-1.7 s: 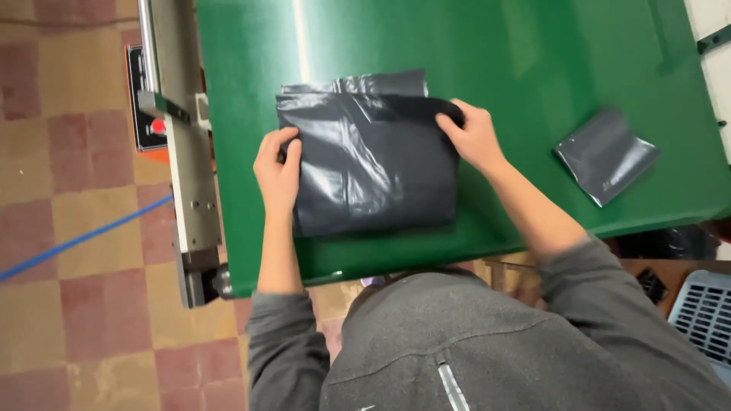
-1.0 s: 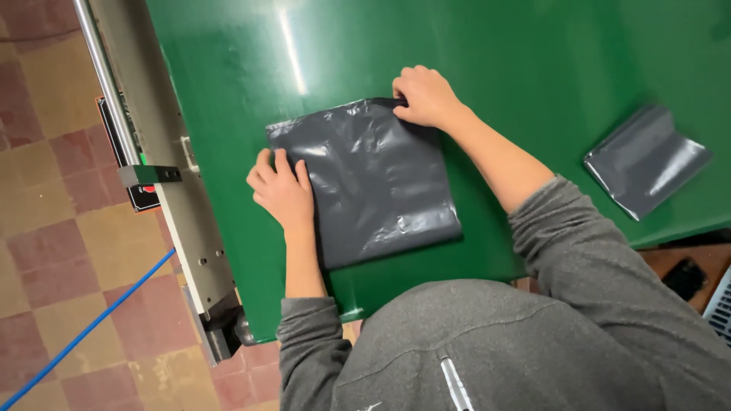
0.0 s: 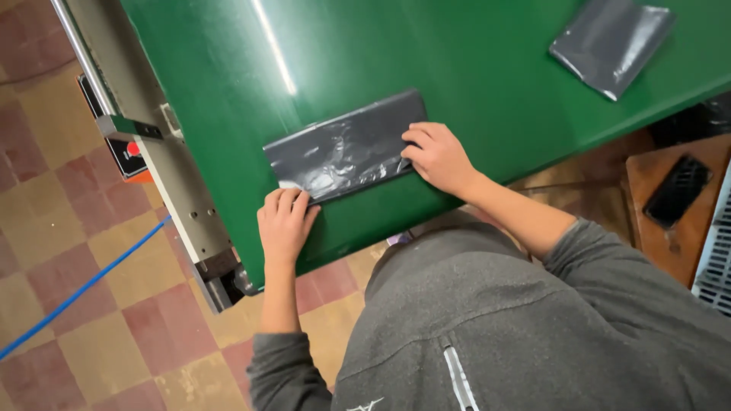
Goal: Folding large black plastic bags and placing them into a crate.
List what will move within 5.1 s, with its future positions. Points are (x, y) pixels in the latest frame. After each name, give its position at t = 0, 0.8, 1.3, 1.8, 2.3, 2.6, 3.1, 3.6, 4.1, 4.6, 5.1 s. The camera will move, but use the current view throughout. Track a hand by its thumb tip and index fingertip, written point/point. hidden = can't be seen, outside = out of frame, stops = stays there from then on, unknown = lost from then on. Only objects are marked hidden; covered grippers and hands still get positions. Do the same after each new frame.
black plastic bag: (346, 148) (412, 124) (518, 113) (657, 40) (695, 59) outside outside outside outside outside hidden
black plastic bag: (611, 43) (611, 43) (611, 43) (691, 25) outside outside outside hidden hidden hidden hidden
black plastic bag: hidden hidden hidden hidden hidden hidden hidden (532, 87) (532, 87) (528, 116) (541, 50)
left hand: (316, 208)/(304, 194) (376, 116)/(369, 129) (508, 106)/(501, 97) (639, 16)/(610, 19) (666, 38)/(666, 22) outside outside outside (579, 229)/(587, 209) (566, 232)/(573, 220) (521, 57)/(518, 46)
right hand: (412, 160)/(407, 155) (438, 133)/(427, 131) (529, 129)/(526, 120) (699, 33)/outside outside outside outside outside outside (657, 232)/(666, 194) (664, 8)/outside

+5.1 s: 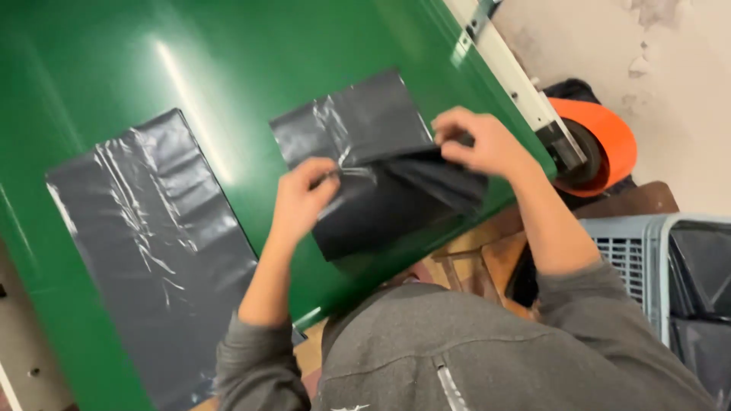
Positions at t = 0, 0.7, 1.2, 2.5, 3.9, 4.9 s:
black plastic bag: (371, 166) (379, 139) (362, 134) (403, 224) (399, 170) (399, 170)
black plastic bag: (160, 257) (160, 257) (160, 257) (160, 257) (160, 257) (221, 207)
left hand: (334, 183)/(332, 172) (295, 87)/(289, 84) (328, 125)/(338, 119) (394, 194)/(392, 213) (327, 258)/(294, 237) (135, 279)/(133, 271)
right hand: (449, 153)/(437, 132) (383, 60)/(381, 28) (380, 79)/(380, 67) (425, 262)/(410, 255) (373, 273)/(370, 267) (288, 220)/(283, 215)

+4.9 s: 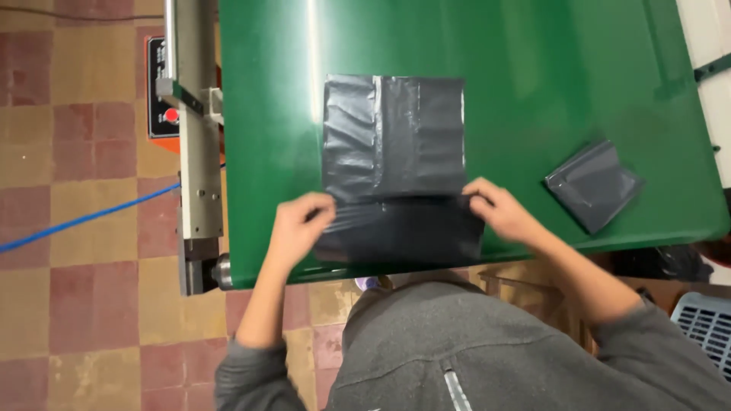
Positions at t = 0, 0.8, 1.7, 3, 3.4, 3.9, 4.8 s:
black plastic bag: (593, 186) (593, 186) (593, 186) (593, 183) (588, 196) (674, 254) outside
black plastic bag: (395, 171) (381, 177) (370, 169) (574, 182) (575, 194) (634, 238) outside
left hand: (333, 213)/(333, 205) (337, 101)/(327, 89) (336, 213)/(329, 195) (577, 174)/(565, 165) (589, 180)/(578, 169) (691, 249)/(709, 239) outside
right hand: (471, 204)/(465, 197) (424, 105)/(424, 93) (424, 203)/(417, 192) (624, 203)/(655, 199) (624, 211)/(667, 200) (726, 273)/outside outside

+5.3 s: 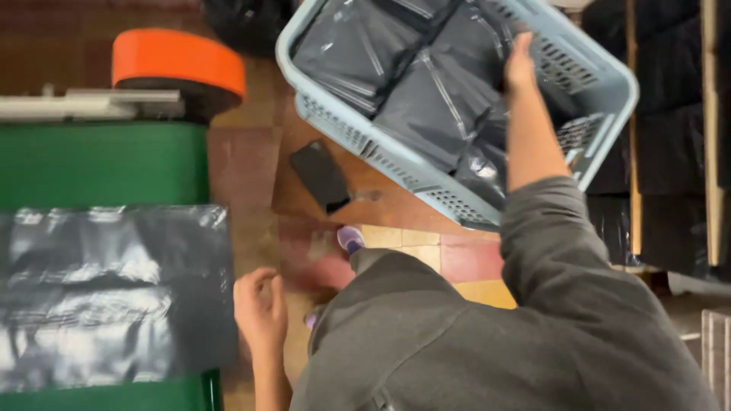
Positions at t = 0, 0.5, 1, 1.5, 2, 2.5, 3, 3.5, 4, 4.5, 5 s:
black plastic bag: (474, 46) (481, 102) hidden hidden hidden hidden hidden hidden hidden hidden hidden
black plastic bag: (114, 297) (114, 297) (162, 274) (151, 271) (169, 233) (156, 256) (180, 259) (190, 240) (206, 223) (216, 221) (228, 184)
left hand: (279, 278)/(271, 272) (277, 342)/(248, 340) (264, 345)/(241, 330) (127, 360)/(132, 358) (59, 320)/(65, 317) (61, 351)/(87, 306) (118, 365)/(101, 367) (167, 303)/(109, 318) (172, 307)/(184, 308) (138, 292)/(142, 305) outside
right hand: (534, 30)/(521, 49) (325, 258)/(313, 240) (264, 213)/(261, 187) (107, 171)/(120, 194) (32, 220)/outside (21, 255)/(2, 258) (158, 261)/(145, 263) (148, 289)/(97, 263) (222, 294)/(189, 302) (183, 251)/(181, 258) outside

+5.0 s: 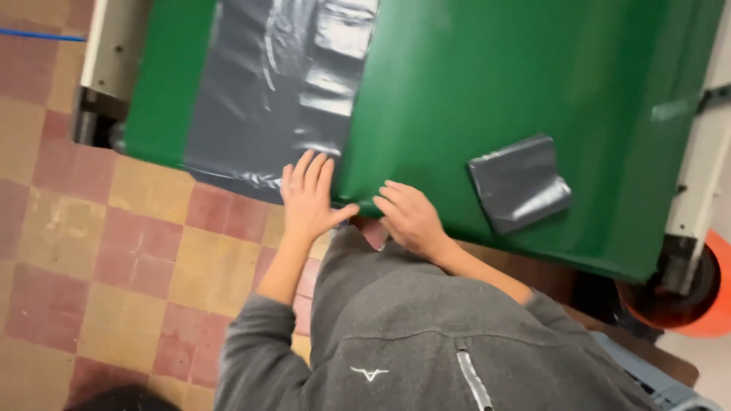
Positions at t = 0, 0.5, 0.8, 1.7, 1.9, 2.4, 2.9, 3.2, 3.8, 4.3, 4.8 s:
black plastic bag: (520, 184) (520, 184) (520, 184) (520, 184) (520, 184) (520, 184) (520, 184) (520, 184) (520, 184) (497, 130) (517, 140)
black plastic bag: (283, 86) (284, 78) (302, 64) (288, 8) (281, 4) (258, 19) (294, 59) (331, 59) (408, 89) (526, 131) (573, 184)
left hand: (359, 202)/(331, 162) (267, 196)/(271, 178) (225, 169)/(232, 150) outside outside (201, 12)/outside (264, 69)/(266, 76) (295, 28)/(293, 43) (389, 66)/(385, 57) (525, 110)/(514, 100) (556, 158)/(567, 151)
right hand: (386, 219)/(379, 201) (314, 201)/(290, 182) (342, 180)/(333, 168) outside outside (311, 62)/(305, 52) (274, 105)/(263, 89) (340, 94)/(337, 90) (422, 112)/(437, 108) (549, 142)/(578, 140) (582, 182)/(656, 169)

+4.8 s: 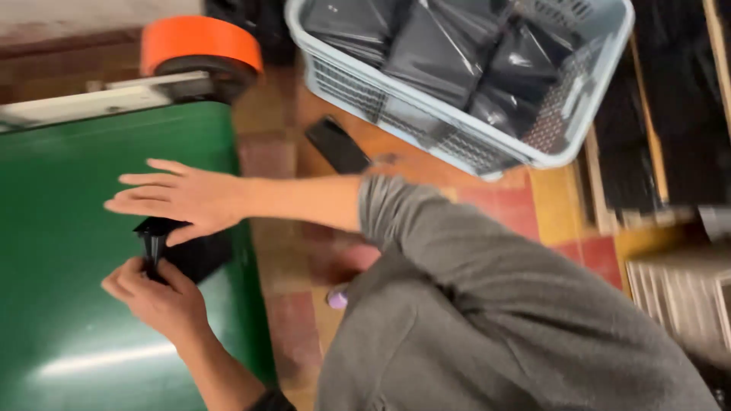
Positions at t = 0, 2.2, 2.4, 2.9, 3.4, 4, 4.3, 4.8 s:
black plastic bag: hidden (216, 268) (212, 274) (179, 303) (206, 267) (229, 296) (236, 291) (250, 259)
left hand: (161, 270)/(147, 267) (345, 292)/(339, 286) (330, 307)/(319, 307) (173, 341)/(169, 342) (134, 326)/(135, 328) (180, 353)/(191, 308) (204, 374)/(209, 338) (289, 302)/(284, 305)

